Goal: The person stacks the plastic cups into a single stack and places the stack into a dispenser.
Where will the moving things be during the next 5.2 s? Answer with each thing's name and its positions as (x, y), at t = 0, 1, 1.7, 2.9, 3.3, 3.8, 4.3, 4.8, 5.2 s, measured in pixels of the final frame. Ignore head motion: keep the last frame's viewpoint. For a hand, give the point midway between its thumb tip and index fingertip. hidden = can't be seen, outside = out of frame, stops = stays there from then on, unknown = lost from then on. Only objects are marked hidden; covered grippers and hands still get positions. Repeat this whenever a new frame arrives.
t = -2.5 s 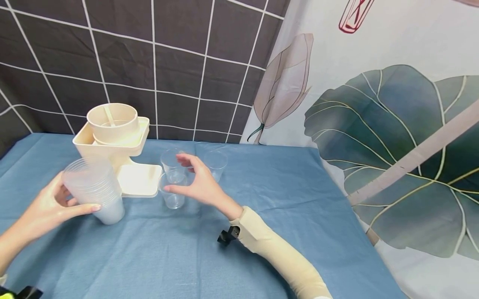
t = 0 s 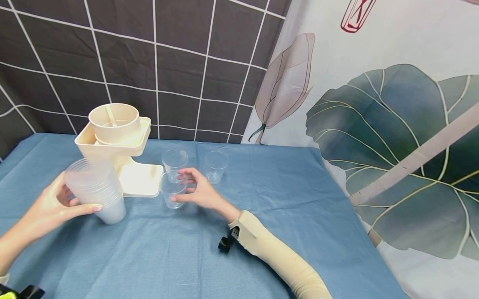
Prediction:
clear plastic cup: (174, 189) (162, 183) (149, 170) (127, 150) (107, 142) (96, 143) (91, 150) (90, 157) (86, 164)
right hand: (177, 185) (165, 181) (153, 166) (133, 141) (118, 139) (106, 143) (102, 148) (100, 152) (97, 156)

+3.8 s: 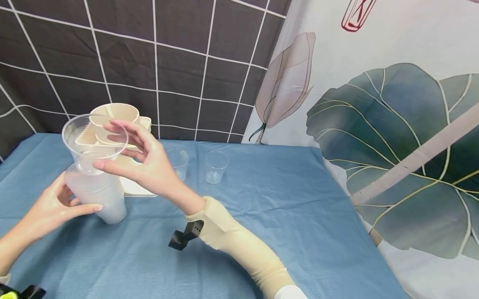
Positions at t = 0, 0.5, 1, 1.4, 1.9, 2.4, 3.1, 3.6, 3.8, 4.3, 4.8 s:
clear plastic cup: (96, 143) (91, 150) (90, 157) (87, 164) (85, 170) (86, 175) (89, 180) (90, 181) (90, 181) (90, 181) hidden
right hand: (106, 142) (102, 148) (100, 152) (97, 156) (96, 160) (97, 162) (96, 167) (96, 167) unknown

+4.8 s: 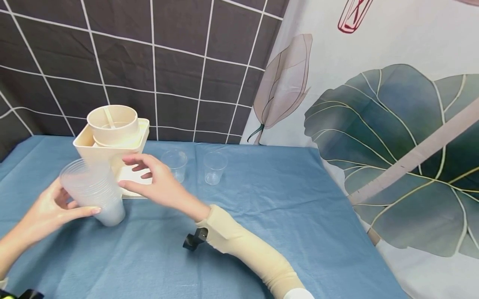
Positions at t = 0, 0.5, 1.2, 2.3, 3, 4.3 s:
right hand: (122, 173) (146, 177) (174, 174) (221, 161) (227, 163) (218, 162)

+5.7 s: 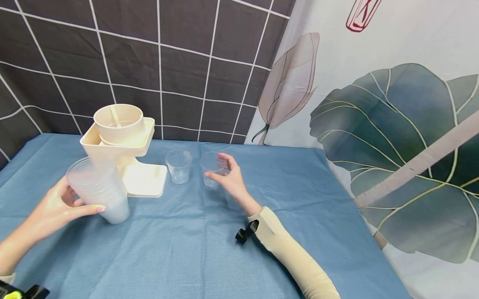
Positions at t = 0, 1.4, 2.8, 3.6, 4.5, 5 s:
clear plastic cup: (213, 169) (185, 160) (151, 152) (126, 150) (98, 144) (90, 146)
right hand: (215, 163) (188, 154) (152, 146) (131, 143) (110, 142) (101, 146)

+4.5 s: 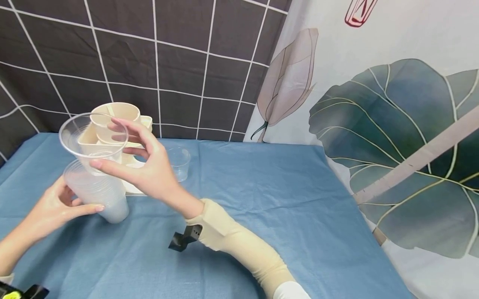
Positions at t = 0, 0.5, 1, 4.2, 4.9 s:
clear plastic cup: (94, 143) (86, 146) (86, 154) (88, 179) (90, 179)
right hand: (107, 141) (97, 145) (97, 148) (97, 166) (111, 169)

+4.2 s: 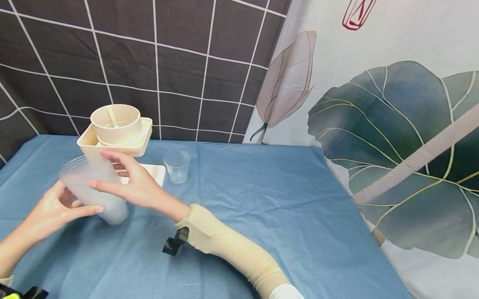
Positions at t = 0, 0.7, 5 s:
right hand: (97, 167) (111, 170) (181, 155)

